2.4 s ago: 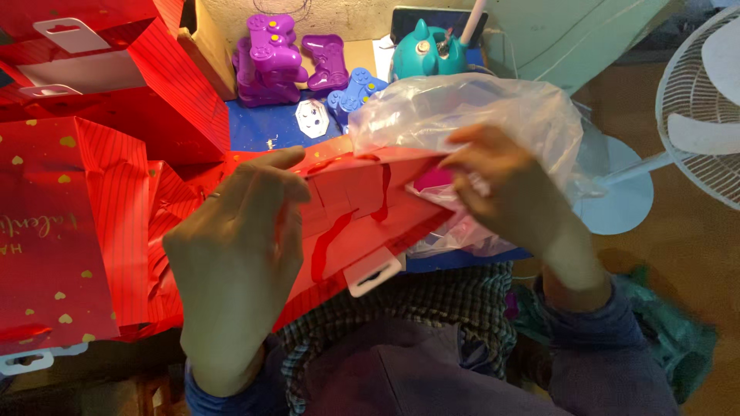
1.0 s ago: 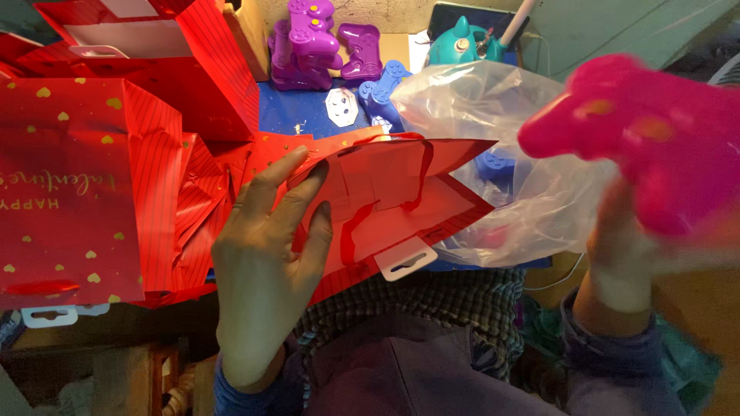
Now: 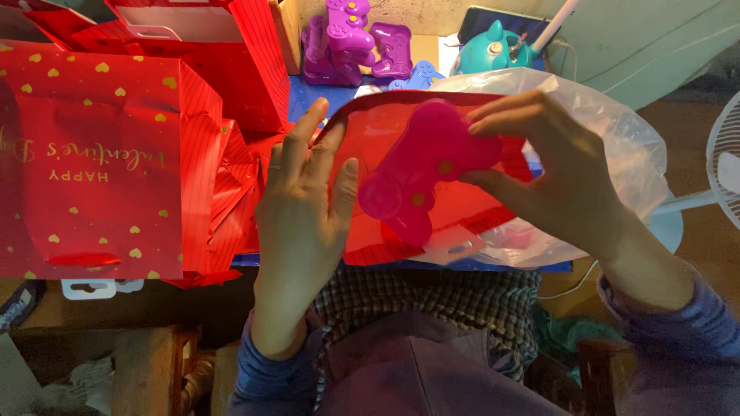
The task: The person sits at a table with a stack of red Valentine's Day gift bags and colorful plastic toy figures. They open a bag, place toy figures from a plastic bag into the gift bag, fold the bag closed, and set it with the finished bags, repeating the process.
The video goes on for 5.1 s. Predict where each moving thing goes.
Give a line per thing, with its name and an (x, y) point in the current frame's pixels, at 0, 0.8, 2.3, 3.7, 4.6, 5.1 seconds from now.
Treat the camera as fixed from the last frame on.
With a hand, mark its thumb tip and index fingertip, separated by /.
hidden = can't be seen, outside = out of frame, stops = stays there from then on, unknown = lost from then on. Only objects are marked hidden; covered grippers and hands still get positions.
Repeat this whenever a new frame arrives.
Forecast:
red Valentine's gift bag: (387, 173) (408, 150) (409, 182) (414, 165) (415, 187) (397, 163)
pink toy game controller: (425, 164) hidden (349, 159) stops
blue toy game controller: hidden hidden hidden (527, 181) (377, 165) (346, 130)
left hand: (349, 165)/(337, 128) (341, 193)/(342, 116) (357, 205)/(356, 149) (348, 203)/(354, 145) (354, 212)/(357, 144) (328, 199)/(330, 133)
right hand: (457, 180)/(473, 133) (357, 156)/(348, 143) (502, 183)/(516, 185) (554, 212)/(517, 140) (364, 169)/(367, 128) (361, 157)/(364, 128)

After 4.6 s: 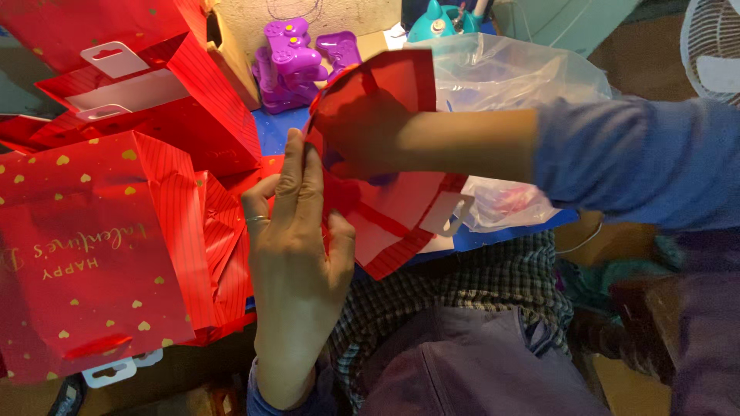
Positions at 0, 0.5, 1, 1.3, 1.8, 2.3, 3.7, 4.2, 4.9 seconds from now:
red Valentine's gift bag: (382, 173) (358, 155) (358, 174) (352, 172) (329, 168) (339, 151) (360, 198) (356, 211) (353, 208)
blue toy game controller: (353, 165) (315, 142) (325, 133) (327, 138) (323, 125) (323, 125) hidden hidden hidden
left hand: (330, 216)/(311, 149) (303, 210)/(285, 146) (305, 230)/(300, 156) (298, 226)/(288, 152) (277, 205)/(255, 145) (359, 257)/(312, 162) (348, 223)/(340, 211) (356, 243)/(353, 240) (362, 275)/(359, 262)
right hand: (340, 174)/(332, 133) (335, 163)/(331, 135) (340, 188)/(311, 165) (366, 181)/(363, 180) (398, 216)/(357, 164) (414, 172)/(411, 119) (406, 202)/(414, 184) (403, 231)/(392, 207) (404, 217)/(381, 196)

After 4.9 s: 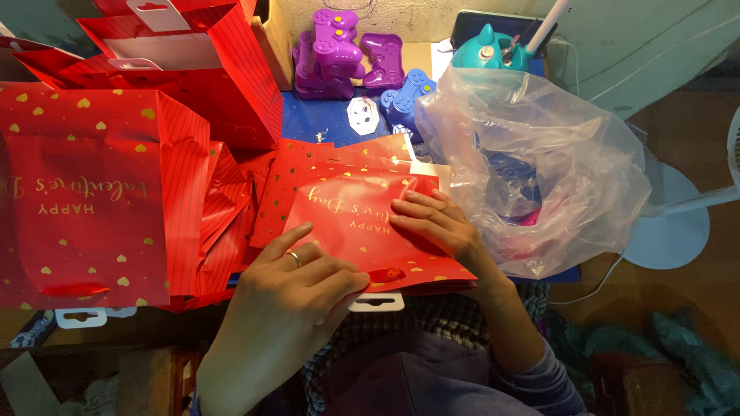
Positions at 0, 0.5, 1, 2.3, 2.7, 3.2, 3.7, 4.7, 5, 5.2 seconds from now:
red Valentine's gift bag: (364, 225) (373, 219) (384, 219) (149, 43) (117, 33) (113, 78) stops
red Valentine's gift bag: (324, 164) (324, 164) (324, 164) (324, 164) (324, 164) (324, 164) (326, 195) (314, 185) (341, 195) (340, 183)
left hand: (356, 295)/(357, 281) (257, 183)/(334, 162) (317, 273)/(318, 150) outside/(12, 2) outside (358, 173)/(348, 147) (415, 236)/(377, 185) (369, 205)/(366, 182) (407, 246)/(412, 207) (424, 255)/(421, 218)
right hand: (412, 241)/(395, 215) (414, 247)/(404, 219) (419, 240)/(422, 217) (387, 229)/(396, 166) (361, 237)/(355, 185) (374, 251)/(365, 212) (405, 241)/(418, 197) (395, 251)/(389, 230) (444, 230)/(413, 226) (438, 210)/(416, 214)

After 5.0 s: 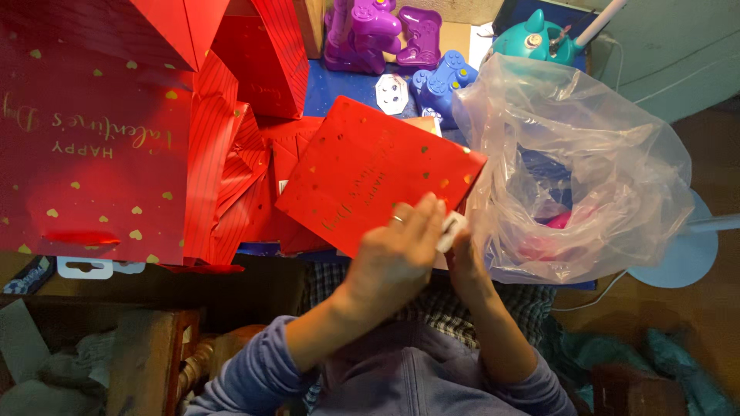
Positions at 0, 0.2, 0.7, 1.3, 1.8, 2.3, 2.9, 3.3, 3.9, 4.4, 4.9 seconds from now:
red Valentine's gift bag: (379, 179) (377, 166) (395, 167) (383, 172) (378, 166) (377, 170) (375, 150) (379, 137) (395, 190) (400, 171) (401, 161)
pink toy game controller: (547, 236) (547, 236) (547, 236) (547, 236) (547, 236) (547, 236) (547, 236) (547, 236) (547, 236) (547, 236) (581, 269)
clear plastic bag: (570, 171) (570, 171) (570, 171) (570, 171) (570, 171) (570, 171) (570, 171) (570, 171) (570, 171) (570, 171) (577, 228)
left hand: (424, 240)/(435, 200) (441, 252)/(444, 213) (436, 251)/(441, 216) (386, 241)/(386, 215) (380, 247)/(371, 201) (382, 242)/(374, 166) (361, 195)/(357, 187) (331, 189)/(339, 140) (337, 165)/(320, 162) (352, 216)/(353, 219) (381, 254)/(385, 245)
right hand: (462, 228)/(428, 219) (456, 206)/(433, 207) (424, 238)/(416, 225) (410, 259)/(403, 248) (406, 245)/(402, 228) (400, 242)/(403, 235) (388, 218)/(389, 206) (374, 189)/(372, 161) (551, 232)/(534, 215) (547, 229)/(548, 220) (521, 283)/(536, 250)

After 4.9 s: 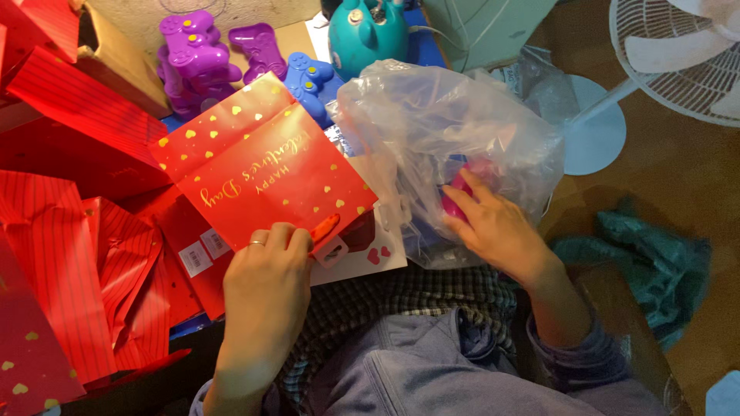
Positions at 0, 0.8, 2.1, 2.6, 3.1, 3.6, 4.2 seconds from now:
red Valentine's gift bag: (266, 168) (248, 182) (248, 182) (256, 168) (249, 155) (246, 142) (200, 129)
pink toy game controller: (468, 191) (400, 183) (327, 194) (362, 175) (351, 180) (340, 191) (296, 136)
clear plastic bag: (451, 156) (425, 116) (376, 106) stops
left hand: (300, 260)/(299, 250) (404, 172)/(386, 151) (349, 214)/(313, 155) (300, 264)/(265, 173) (270, 232)/(255, 173) (272, 219)/(258, 180) (201, 149)/(182, 117)
right hand: (449, 223)/(448, 188) (401, 220)/(396, 186) (371, 210)/(361, 148) (370, 203)/(365, 151) (360, 206)/(356, 150) (348, 219)/(342, 162) (291, 170)/(304, 107)

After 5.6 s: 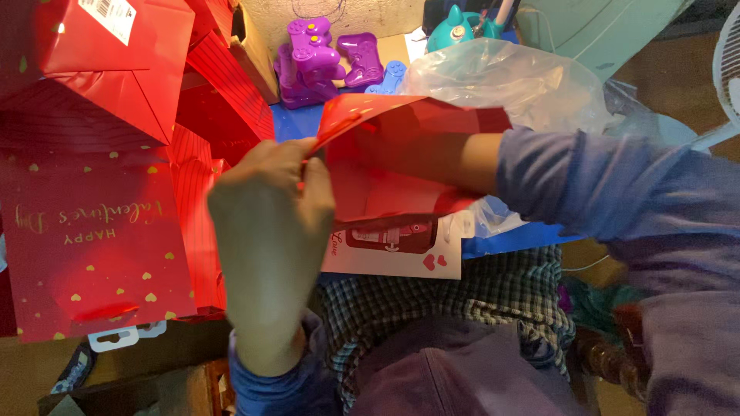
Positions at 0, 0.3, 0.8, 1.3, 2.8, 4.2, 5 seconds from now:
red Valentine's gift bag: (393, 156) (299, 173) (308, 161) (311, 166) (358, 205) (289, 176) (348, 197)
pink toy game controller: hidden hidden (312, 160) (312, 160) (312, 160) (312, 160) (376, 190)
blue toy game controller: (388, 79) (388, 79) (388, 79) (373, 88) (333, 205) (304, 209) (330, 209)
left hand: (313, 155)/(312, 140) (231, 157)/(222, 144) (253, 160)/(241, 161) (286, 198)/(256, 171) (365, 260)/(279, 177) (272, 238)/(198, 184) (318, 261)/(233, 240)
right hand: (375, 175)/(382, 152) (350, 176)/(357, 157) (439, 133)/(437, 132) (389, 85)/(390, 82) (349, 221)/(336, 202) (401, 148)/(416, 79) (422, 214)/(432, 150)

